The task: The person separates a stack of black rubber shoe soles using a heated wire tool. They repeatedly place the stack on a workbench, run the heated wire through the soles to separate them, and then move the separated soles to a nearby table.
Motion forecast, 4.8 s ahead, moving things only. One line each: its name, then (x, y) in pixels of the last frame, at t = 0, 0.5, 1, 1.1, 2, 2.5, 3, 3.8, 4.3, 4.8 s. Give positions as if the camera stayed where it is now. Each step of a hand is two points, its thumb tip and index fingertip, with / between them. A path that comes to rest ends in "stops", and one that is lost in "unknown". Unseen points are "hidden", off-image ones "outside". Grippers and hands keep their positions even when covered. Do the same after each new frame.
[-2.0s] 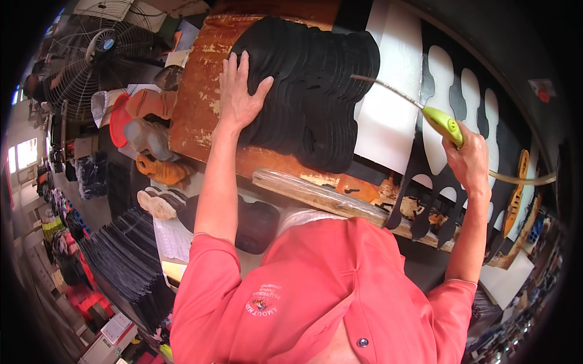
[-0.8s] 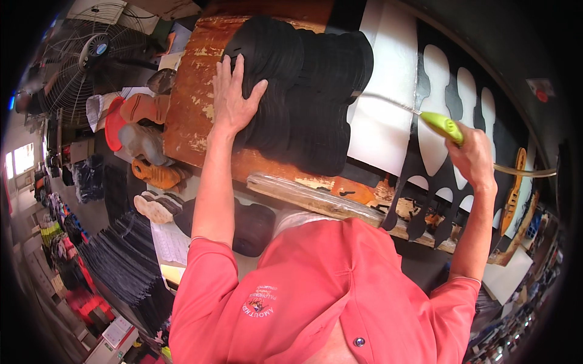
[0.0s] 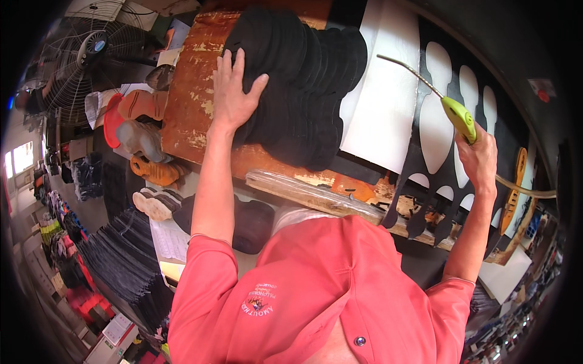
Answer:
green-handled tool with long metal nozzle: (459, 117) (428, 135) (412, 138) (421, 118) (365, 92) (365, 68) (425, 88) (318, 130) (314, 55) (383, 93)
stack of black rubber soles: (287, 90) (283, 89) (284, 90) (285, 88) (270, 88) (268, 89) (272, 87) (257, 95) (249, 95) (252, 96)
right hand: (458, 137)/(459, 133) (437, 146)/(437, 139) (422, 145)/(423, 132) (427, 131)/(429, 122) (379, 111)/(375, 97) (375, 83)/(375, 74) (427, 105)/(430, 98) (339, 136)/(334, 119) (330, 68)/(335, 59) (390, 111)/(392, 99)

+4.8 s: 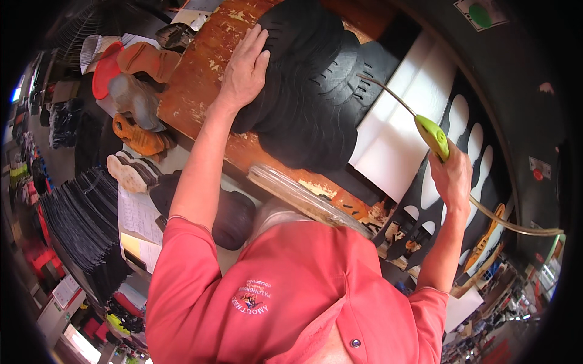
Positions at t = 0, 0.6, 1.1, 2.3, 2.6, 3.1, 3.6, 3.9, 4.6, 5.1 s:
green-handled tool with long metal nozzle: (433, 136) (448, 173) (440, 172) (491, 265) (492, 266) (494, 228) (485, 185) (482, 184) (494, 173) (463, 146)
stack of black rubber soles: (305, 87) (318, 95) (332, 103) (385, 114) (384, 119) (368, 122) (374, 115) (383, 112) (338, 92) (330, 89)
left hand: (265, 52)/(266, 30) (286, 68)/(285, 44) (320, 94)/(311, 63) (369, 112)/(356, 95) (361, 108)/(362, 101) (353, 103)/(353, 97) (387, 106)/(374, 100) (404, 114)/(390, 93) (334, 113)/(331, 69) (329, 112)/(329, 67)
right hand: (434, 154)/(437, 143) (449, 189)/(453, 177) (439, 184)/(445, 179) (490, 277)/(493, 278) (490, 278)/(494, 279) (491, 238)/(496, 237) (484, 196)/(488, 199) (483, 197)/(487, 198) (497, 185)/(504, 178) (431, 86)/(435, 68)

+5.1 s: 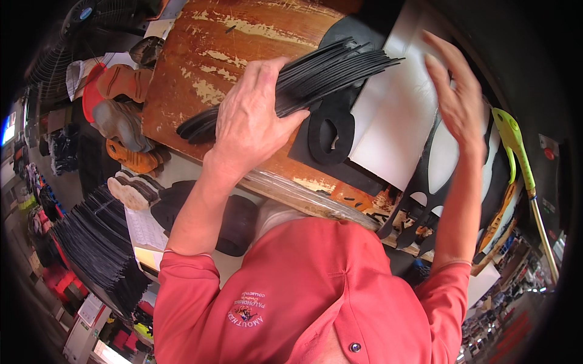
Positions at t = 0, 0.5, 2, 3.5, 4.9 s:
green-handled tool with long metal nozzle: (510, 135) (510, 135) (510, 135) (510, 135) (492, 199)
stack of black rubber soles: (293, 86) (267, 85) (293, 82) (265, 72) (324, 106)
left hand: (298, 112)/(286, 59) (290, 103)/(270, 44) (286, 46)/(289, 45) (288, 98)/(245, 35) (352, 121)/(307, 58)
right hand: (422, 60)/(425, 37) (348, 33)/(332, 31) (333, 57)/(336, 30) (317, 20)/(323, 12) (476, 212)/(487, 189)

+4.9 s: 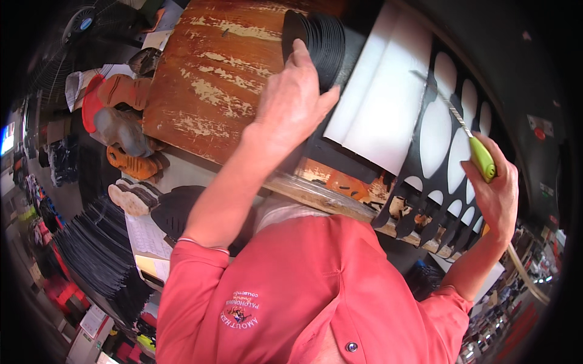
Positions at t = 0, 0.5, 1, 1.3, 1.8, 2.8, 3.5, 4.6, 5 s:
green-handled tool with long metal nozzle: (482, 157) (458, 194) (462, 184) (446, 178) (451, 159) (424, 123) (446, 159) (425, 144) (427, 150)
stack of black rubber soles: (308, 82) (350, 107) (349, 104) (343, 107) (347, 99) (324, 97) hidden (333, 91) (339, 86)
left hand: (334, 94)/(291, 43) (356, 112)/(320, 53) (353, 99)/(313, 50) (339, 96)/(311, 50) (341, 91)/(313, 47) (294, 70)/(285, 44) unknown
right hand: (468, 172)/(474, 148) (453, 202)/(457, 177) (457, 186)/(464, 180) (455, 180)/(458, 175) (462, 162)/(464, 154) (427, 141)/(430, 131) (445, 168)/(448, 164) (441, 152)/(443, 146) (451, 161)/(451, 153)

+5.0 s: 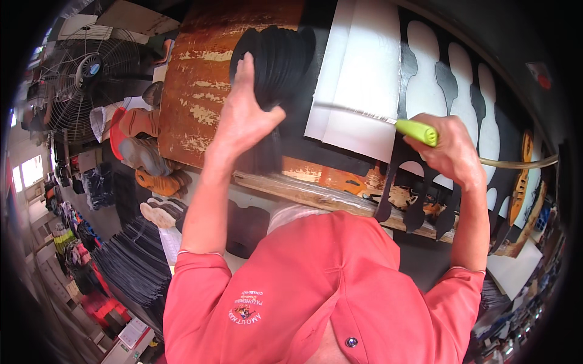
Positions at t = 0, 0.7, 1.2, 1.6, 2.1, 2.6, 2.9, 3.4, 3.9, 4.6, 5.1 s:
green-handled tool with long metal nozzle: (416, 131) (356, 117) (355, 114) (385, 48) (393, 24) stops
stack of black rubber soles: (269, 91) (212, 102) (231, 95) (246, 111) (241, 118) (247, 129) (251, 121) (176, 206) (244, 281) (245, 269) (246, 271)
left hand: (275, 106)/(243, 55) (181, 99)/(187, 88) (192, 110)/(164, 86) (201, 144)/(182, 99) (213, 137)/(180, 98) (213, 140)/(171, 111) (205, 150)/(179, 128) (112, 284)/(118, 255) (212, 321)/(221, 309) (213, 298)/(217, 305) (184, 285)/(190, 274)
right hand: (416, 134)/(416, 125) (320, 120)/(316, 109) (297, 123)/(298, 107) (278, 52)/(286, 28) (213, 84)/(223, 61) (204, 98)/(213, 101) (213, 93)/(215, 96) (212, 143)/(225, 132) (231, 169)/(237, 157) (196, 273)/(194, 261) (186, 278)/(189, 263)

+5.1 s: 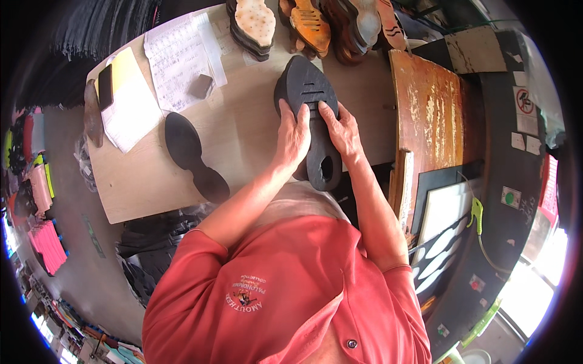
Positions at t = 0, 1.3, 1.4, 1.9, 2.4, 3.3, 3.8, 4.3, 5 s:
green-handled tool with long metal nozzle: (477, 211) (477, 211) (477, 211) (477, 211) (476, 203) (459, 240) (468, 227) (461, 223) (460, 222)
stack of black rubber soles with heel holes: (312, 121) (360, 134) (360, 130) (392, 135) (459, 145) (461, 185) (452, 175) (449, 165) (455, 164)
left hand: (306, 102)/(282, 98) (410, 168)/(378, 105) (413, 179)/(394, 120) (447, 180)/(438, 133) (504, 194)/(507, 173) (485, 212)/(494, 196) (482, 196)/(492, 175) (483, 184)/(489, 176) (480, 210)/(490, 203)
right hand: (320, 104)/(324, 99) (422, 142)/(400, 122) (428, 144)/(408, 123) (457, 165)/(447, 149) (491, 218)/(496, 216) (478, 257)/(478, 258) (487, 236)/(488, 236) (483, 229)/(482, 232) (483, 232)/(483, 232)

